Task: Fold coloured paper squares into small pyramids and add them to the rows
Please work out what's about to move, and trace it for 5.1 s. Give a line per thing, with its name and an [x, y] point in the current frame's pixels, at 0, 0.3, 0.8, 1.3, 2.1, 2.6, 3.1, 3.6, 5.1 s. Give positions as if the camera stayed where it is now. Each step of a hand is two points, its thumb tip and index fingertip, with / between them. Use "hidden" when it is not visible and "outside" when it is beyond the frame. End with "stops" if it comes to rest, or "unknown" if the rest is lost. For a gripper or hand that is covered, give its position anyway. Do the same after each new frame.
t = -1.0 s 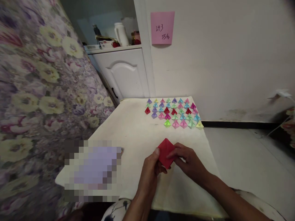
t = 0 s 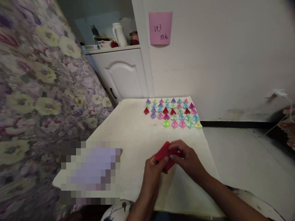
red origami paper: [165, 155] [165, 155] [165, 155] [167, 154] [168, 157] [169, 157] [171, 154] [171, 154] [171, 159]
left hand: [169, 157]/[169, 155] [168, 157]/[170, 159] [167, 158]/[169, 155] [160, 155]/[166, 157] [167, 157]/[165, 159] [165, 155]/[164, 161] [171, 158]/[170, 158] [170, 158]/[171, 154] [172, 159]/[170, 157]
right hand: [172, 155]/[169, 151] [172, 157]/[166, 155] [172, 156]/[165, 155] [173, 157]/[166, 158] [172, 158]/[167, 151] [170, 161]/[170, 140] [172, 157]/[171, 144] [172, 157]/[173, 151] [172, 152]/[168, 148]

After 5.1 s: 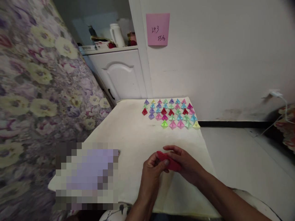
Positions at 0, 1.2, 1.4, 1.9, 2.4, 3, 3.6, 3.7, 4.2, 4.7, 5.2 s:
red origami paper: [169, 160] [163, 157] [163, 157] [169, 158] [163, 155] [161, 153] [162, 154] [164, 155] stops
left hand: [169, 160]/[167, 159] [164, 157]/[163, 156] [165, 157]/[167, 162] [168, 160]/[169, 163] [163, 155]/[165, 160] [160, 154]/[160, 157] [163, 155]/[163, 158] [165, 157]/[166, 159] [168, 158]/[168, 161] [166, 158]/[166, 158] [166, 158]/[165, 159]
right hand: [169, 153]/[166, 149] [167, 161]/[169, 161] [168, 160]/[169, 160] [169, 157]/[170, 158] [168, 159]/[170, 161] [174, 147]/[171, 151] [169, 156]/[170, 157] [169, 156]/[169, 157] [170, 157]/[171, 158] [173, 156]/[169, 155] [173, 157]/[173, 157]

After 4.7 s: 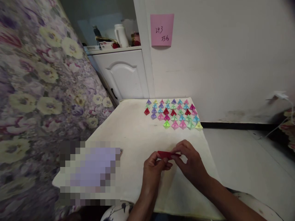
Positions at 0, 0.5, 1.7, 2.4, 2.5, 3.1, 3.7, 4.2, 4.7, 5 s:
red origami paper: [167, 155] [168, 156] [169, 152] [167, 154] [167, 154] [169, 155] [173, 152] [169, 155] stops
left hand: [168, 158]/[168, 158] [168, 158]/[167, 159] [164, 154]/[166, 150] [167, 156]/[169, 158] [168, 156]/[170, 158] [175, 162]/[174, 165] [169, 157]/[170, 161] [172, 160]/[172, 163] [170, 158]/[172, 160] [169, 157]/[171, 161]
right hand: [175, 156]/[172, 155] [176, 157]/[175, 157] [174, 158]/[177, 161] [171, 158]/[168, 155] [171, 157]/[170, 157] [171, 155]/[174, 158] [174, 150]/[176, 154] [171, 156]/[172, 159] [171, 156]/[172, 153] [173, 156]/[174, 152]

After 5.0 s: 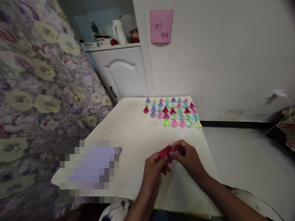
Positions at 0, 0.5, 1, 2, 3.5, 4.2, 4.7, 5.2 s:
left hand: [168, 155]/[170, 159] [168, 155]/[170, 158] [167, 156]/[169, 158] [156, 150]/[165, 159] [169, 159]/[171, 159] [170, 159]/[171, 156] [168, 159]/[163, 153] [166, 156]/[164, 156]
right hand: [172, 154]/[173, 150] [171, 155]/[171, 154] [170, 156]/[167, 156] [172, 161]/[162, 155] [170, 152]/[171, 155] [171, 152]/[172, 155] [168, 154]/[170, 157] [170, 155]/[170, 154]

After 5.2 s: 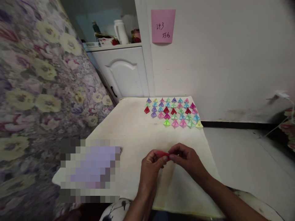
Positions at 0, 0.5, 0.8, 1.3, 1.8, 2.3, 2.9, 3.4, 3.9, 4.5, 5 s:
red origami paper: [164, 155] [166, 155] [167, 156] [168, 156] [170, 158] [170, 159] [170, 157] [170, 156] [168, 153] [166, 156] [166, 156]
left hand: [167, 156]/[165, 157] [165, 154]/[163, 147] [163, 154]/[163, 152] [165, 155]/[163, 149] [168, 158]/[171, 158] [167, 159]/[170, 163] [167, 159]/[168, 165] [168, 159]/[168, 163] [168, 156]/[168, 156] [168, 156]/[168, 159] [168, 158]/[170, 160]
right hand: [171, 156]/[171, 154] [172, 155]/[171, 153] [172, 156]/[171, 153] [173, 155]/[171, 153] [172, 157]/[171, 153] [171, 158]/[171, 159] [170, 162]/[170, 160] [170, 159]/[171, 157] [170, 157]/[174, 156] [174, 156]/[170, 155] [171, 160]/[168, 159]

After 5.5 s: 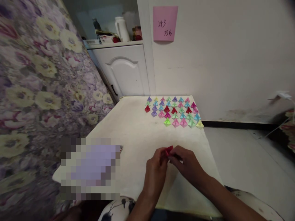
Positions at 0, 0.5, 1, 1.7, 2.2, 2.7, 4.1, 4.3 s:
left hand: [168, 158]/[170, 150] [169, 156]/[170, 154] [168, 155]/[169, 157] [173, 158]/[172, 163] [173, 157]/[173, 161] [170, 156]/[171, 160] [164, 154]/[167, 158] [160, 150]/[166, 155]
right hand: [171, 158]/[170, 159] [173, 159]/[172, 161] [171, 158]/[170, 154] [173, 154]/[174, 155] [173, 153]/[174, 156] [173, 154]/[174, 151] [171, 160]/[164, 160] [171, 159]/[162, 156]

